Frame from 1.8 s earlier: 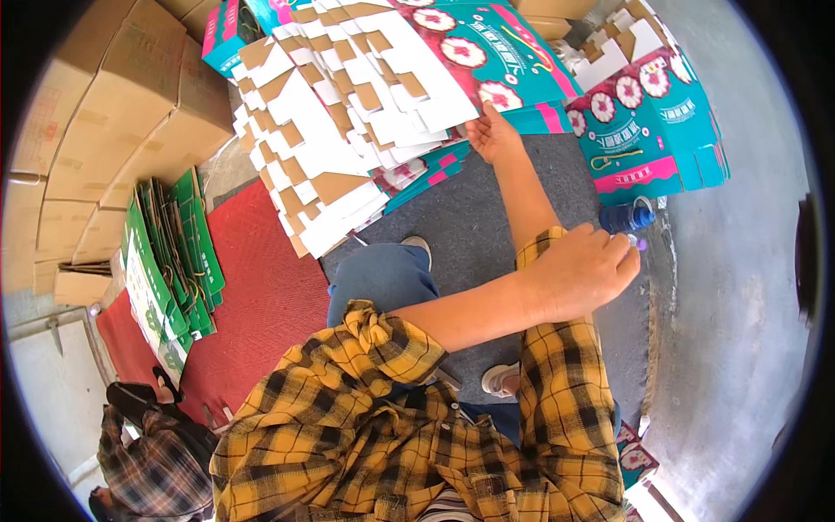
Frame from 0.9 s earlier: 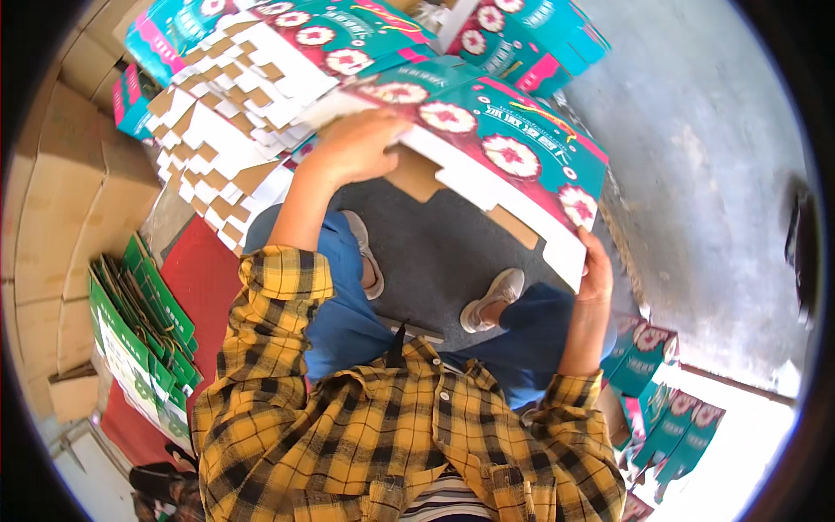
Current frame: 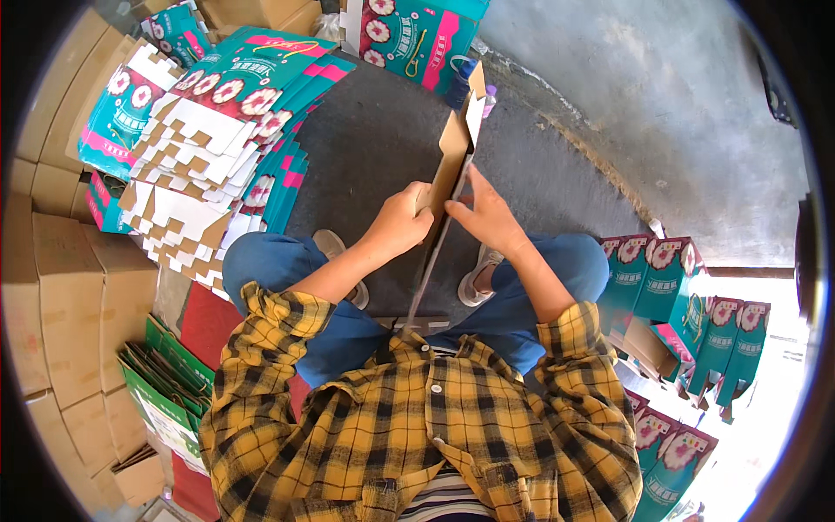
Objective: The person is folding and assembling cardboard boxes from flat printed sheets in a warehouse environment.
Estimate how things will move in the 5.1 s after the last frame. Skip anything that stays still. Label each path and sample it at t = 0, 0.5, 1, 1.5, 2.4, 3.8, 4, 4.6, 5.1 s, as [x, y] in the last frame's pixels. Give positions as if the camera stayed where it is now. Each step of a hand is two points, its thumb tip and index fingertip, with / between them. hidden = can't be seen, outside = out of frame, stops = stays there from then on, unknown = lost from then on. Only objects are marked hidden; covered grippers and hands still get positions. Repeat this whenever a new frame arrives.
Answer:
teal and pink printed cardboard box: [450, 189] [462, 218] [469, 201] [470, 203] [480, 203] [449, 206] [457, 205] [454, 215] [444, 228]
left hand: [431, 205]/[433, 187] [445, 226]/[443, 184] [421, 257]/[442, 225] [427, 272]/[449, 231] [448, 300]/[447, 262] [413, 240]/[413, 217] [439, 259]/[435, 232] [410, 246]/[398, 215] [348, 200]/[380, 213]
right hand: [450, 200]/[473, 160] [482, 196]/[495, 163] [509, 151]/[513, 135] [522, 136]/[528, 116] [522, 121]/[509, 115] [519, 203]/[521, 176] [498, 236]/[488, 200] [516, 182]/[517, 178] [522, 155]/[509, 177]

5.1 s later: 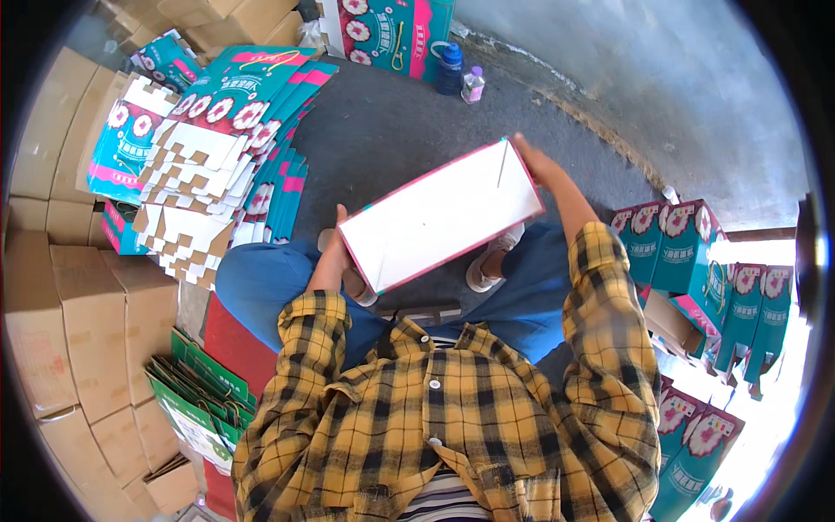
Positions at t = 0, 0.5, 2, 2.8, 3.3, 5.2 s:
teal and pink printed cardboard box: [441, 215] [407, 142] [441, 197] [431, 197] [433, 199] [717, 238]
left hand: [342, 199]/[376, 208] [299, 191]/[321, 176] [366, 213]/[359, 209] [385, 225]/[352, 187] [384, 231]/[354, 193] [663, 237]/[676, 185]
right hand: [510, 132]/[503, 156] [534, 106]/[510, 119] [497, 176]/[500, 142] [494, 181]/[484, 144] [481, 183]/[497, 176] [727, 338]/[728, 328]

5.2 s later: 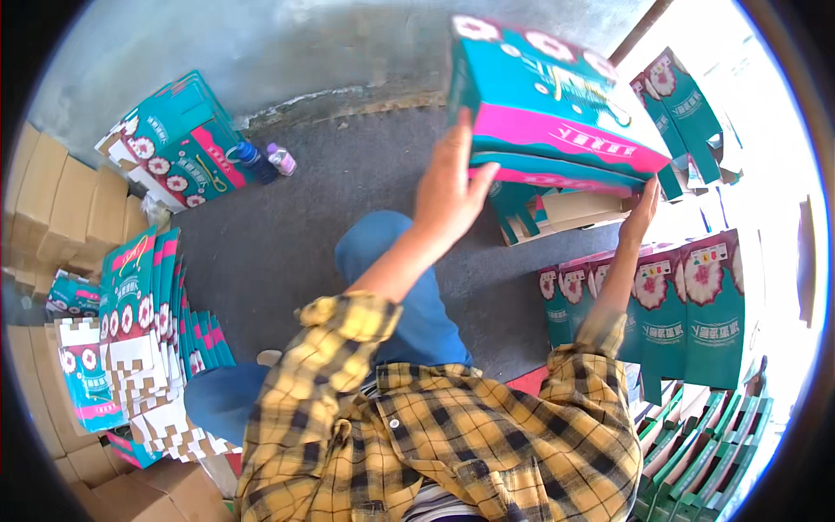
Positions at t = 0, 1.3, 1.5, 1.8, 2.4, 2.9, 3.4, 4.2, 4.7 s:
teal and pink printed cardboard box: [555, 111] [604, 117] [610, 124] [603, 122] [598, 126] [608, 128] [654, 97] [607, 120] [526, 144]
left hand: [484, 169]/[454, 114] [502, 199]/[492, 159] [495, 196]/[482, 158] stops
right hand: [650, 181]/[647, 169] [544, 135]/[555, 103] [580, 118]/[587, 92] [579, 121]/[586, 97] [644, 155]/[630, 171] [643, 133]/[638, 135] [716, 110]/[706, 105] [659, 142]/[643, 145] [623, 147]/[631, 134]

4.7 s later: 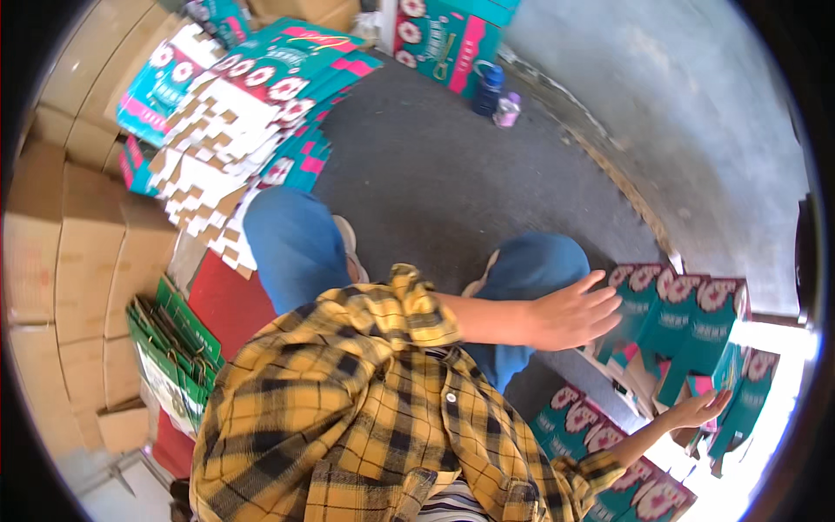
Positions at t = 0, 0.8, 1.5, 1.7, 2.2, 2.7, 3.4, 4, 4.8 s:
teal and pink printed cardboard box: [261, 72] [261, 72] [268, 83] [268, 78] [269, 75] [273, 71] [359, 100] [483, 202] [470, 199]
flat teal and pink printed box sheet: hidden hidden hidden hidden hidden [318, 91] [267, 111] [328, 129] [321, 101]
left hand: [585, 330]/[611, 301] [262, 126]/[257, 123] [280, 115]/[278, 101] [277, 115]/[276, 100] [255, 116]/[237, 118] [248, 102]/[249, 110] [352, 137]/[353, 142] [442, 209]/[427, 192] [298, 126]/[297, 123]
right hand: [714, 380]/[723, 378] [512, 216]/[507, 198] [503, 239]/[501, 218] stops

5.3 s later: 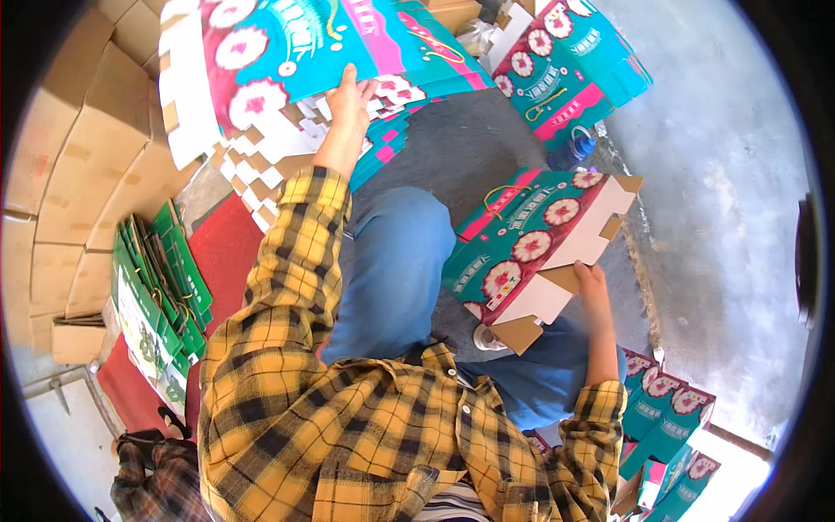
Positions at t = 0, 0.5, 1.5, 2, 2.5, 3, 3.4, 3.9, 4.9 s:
teal and pink printed cardboard box: [535, 245] [531, 244] [537, 232] [516, 259] [545, 253] [556, 247] [558, 247] [553, 241] [523, 235]
flat teal and pink printed box sheet: [287, 46] [299, 80] stops
left hand: [347, 59]/[341, 58] [431, 73]/[437, 88] [505, 236]/[511, 189] [509, 250]/[513, 230] [506, 246]/[532, 219] [497, 276]/[538, 256] [497, 295]/[533, 262] [482, 306]/[505, 272] [476, 280]/[486, 265]
right hand: [578, 259]/[572, 252] [574, 258]/[569, 251] [602, 209]/[589, 201] [569, 226]/[606, 207] [609, 236]/[609, 220] [621, 219]/[625, 207] [617, 208]/[622, 190] [610, 202]/[607, 195] [597, 230]/[587, 240]

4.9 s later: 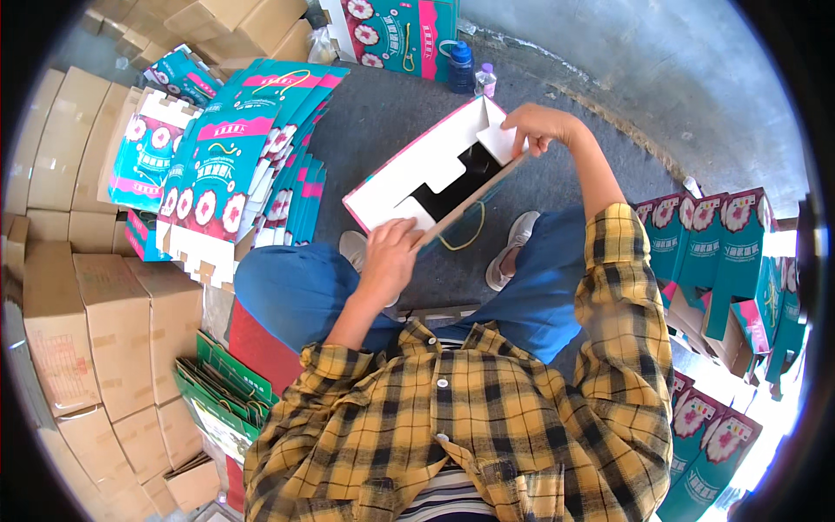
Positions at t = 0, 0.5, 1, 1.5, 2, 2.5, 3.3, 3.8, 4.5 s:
teal and pink printed cardboard box: [437, 176] [426, 175] [432, 174] [427, 180] [439, 193] [443, 172] [442, 186] [448, 186] [452, 188]
left hand: [421, 244]/[421, 225] [404, 213]/[381, 188] [433, 229]/[415, 200] [422, 227]/[401, 198] [338, 200]/[364, 206] [361, 205]/[372, 194] [359, 205]/[361, 193] [403, 205]/[386, 198] [382, 207]/[378, 202]
right hand: [509, 118]/[513, 134] [486, 147]/[491, 131] [484, 193]/[468, 163] [483, 169]/[479, 150] [515, 107]/[512, 130] [527, 105]/[515, 117] [518, 140]/[514, 145] [487, 147]/[498, 145] [503, 129]/[512, 133]

